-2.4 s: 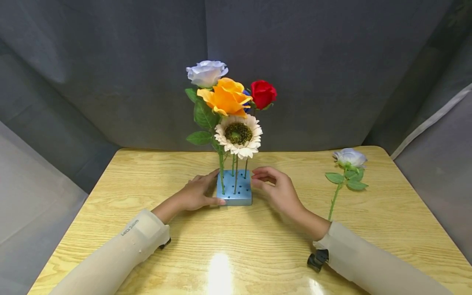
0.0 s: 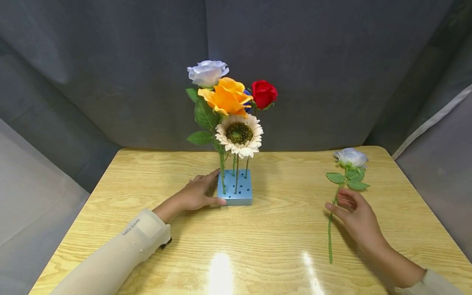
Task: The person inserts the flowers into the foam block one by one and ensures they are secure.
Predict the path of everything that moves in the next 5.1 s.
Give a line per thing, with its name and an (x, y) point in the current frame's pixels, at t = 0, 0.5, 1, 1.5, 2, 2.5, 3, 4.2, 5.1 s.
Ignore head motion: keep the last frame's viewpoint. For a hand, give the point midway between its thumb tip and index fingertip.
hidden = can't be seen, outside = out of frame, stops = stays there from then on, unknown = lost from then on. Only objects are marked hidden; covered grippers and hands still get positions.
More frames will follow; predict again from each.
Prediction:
white rose with green stem and leaves: (341, 185) (341, 185) (340, 187) (343, 186) (344, 184) (340, 185) (344, 183) (319, 159) (295, 135)
right hand: (337, 194) (338, 199) (336, 201) (341, 199) (339, 197) (335, 196) (327, 196) (302, 189) (278, 174)

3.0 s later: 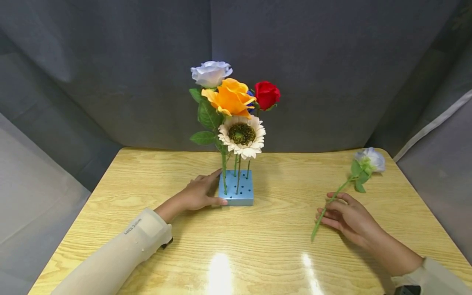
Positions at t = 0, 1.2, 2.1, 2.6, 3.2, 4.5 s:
white rose with green stem and leaves: (346, 184) (321, 160) (298, 137) (291, 128) (279, 127) (270, 141)
right hand: (328, 198) (303, 190) (280, 175) (270, 167) (259, 166) (254, 178)

